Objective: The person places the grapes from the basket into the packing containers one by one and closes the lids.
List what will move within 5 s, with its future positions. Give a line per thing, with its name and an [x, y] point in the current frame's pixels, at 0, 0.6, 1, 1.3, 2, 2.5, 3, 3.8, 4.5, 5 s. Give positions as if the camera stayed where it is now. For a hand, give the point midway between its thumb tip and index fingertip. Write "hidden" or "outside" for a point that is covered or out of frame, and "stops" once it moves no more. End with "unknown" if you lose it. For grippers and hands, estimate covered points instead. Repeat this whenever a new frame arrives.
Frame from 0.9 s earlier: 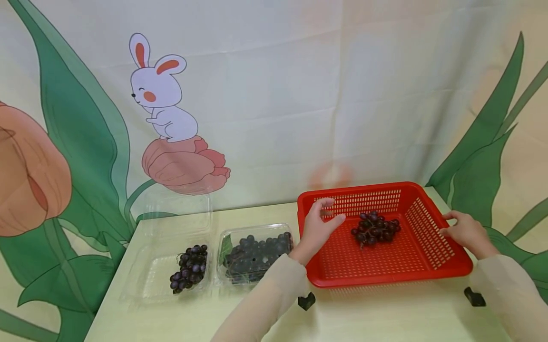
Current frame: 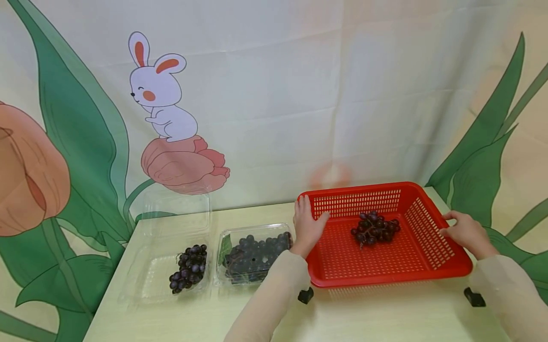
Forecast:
red plastic basket: [382, 237] [383, 237] [382, 237] [383, 237] [383, 245] [383, 250] stops
left hand: [306, 199] [300, 207] [302, 210] [301, 210] [300, 217] [299, 221] [299, 221] [300, 221] [315, 212] [332, 201]

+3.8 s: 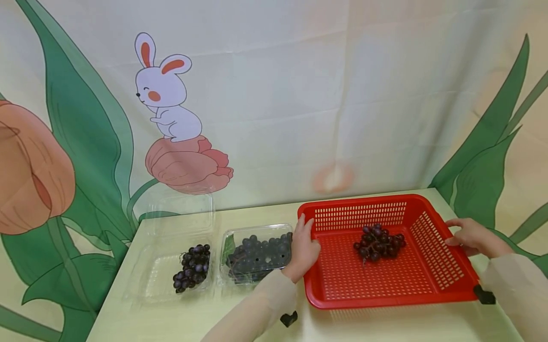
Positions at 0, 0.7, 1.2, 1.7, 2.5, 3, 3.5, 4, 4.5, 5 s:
left hand: [303, 222] [319, 214] [336, 202] [345, 201] [347, 212] [350, 220] [353, 227] [355, 231] stops

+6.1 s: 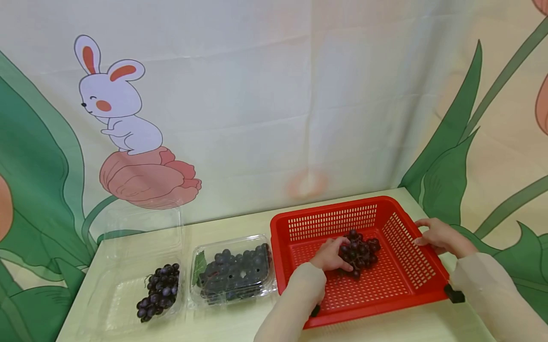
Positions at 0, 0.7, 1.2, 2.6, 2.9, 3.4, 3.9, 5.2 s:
bunch of red grapes: [358, 252] [359, 251] [358, 252] [355, 254] [355, 254] [354, 249] [355, 245] [342, 240]
left hand: [337, 246] [345, 244] [346, 246] [341, 246] [344, 244] [342, 236] [343, 231] [330, 226]

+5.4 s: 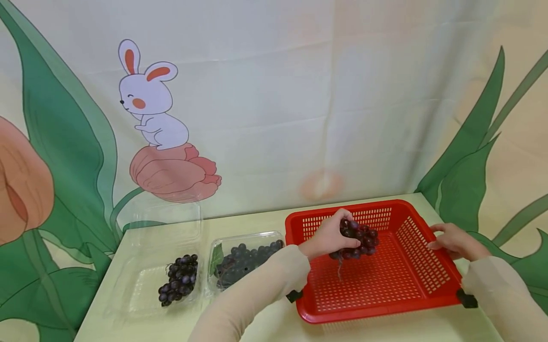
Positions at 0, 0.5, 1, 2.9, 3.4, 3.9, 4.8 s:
bunch of red grapes: [355, 239] [347, 235] [331, 230] [263, 213] [236, 214] [203, 222] [164, 243]
left hand: [342, 226] [335, 222] [320, 217] [257, 200] [231, 200] [202, 207] [168, 225]

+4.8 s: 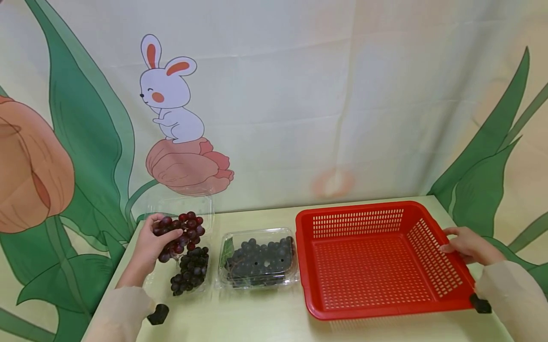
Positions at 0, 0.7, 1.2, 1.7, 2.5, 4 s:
bunch of red grapes: [178, 235] [165, 251] [162, 261] [163, 262] [163, 268] [162, 271]
left hand: [181, 218] [169, 232] [166, 242] [166, 244] [161, 255] [144, 255]

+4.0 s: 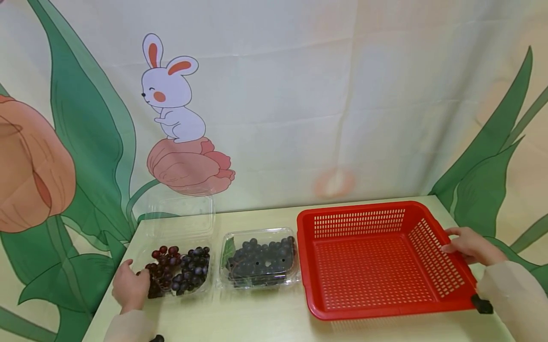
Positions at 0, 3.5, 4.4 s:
bunch of red grapes: [163, 271] [152, 293] [152, 293]
right hand: [418, 233] [402, 228] [362, 219]

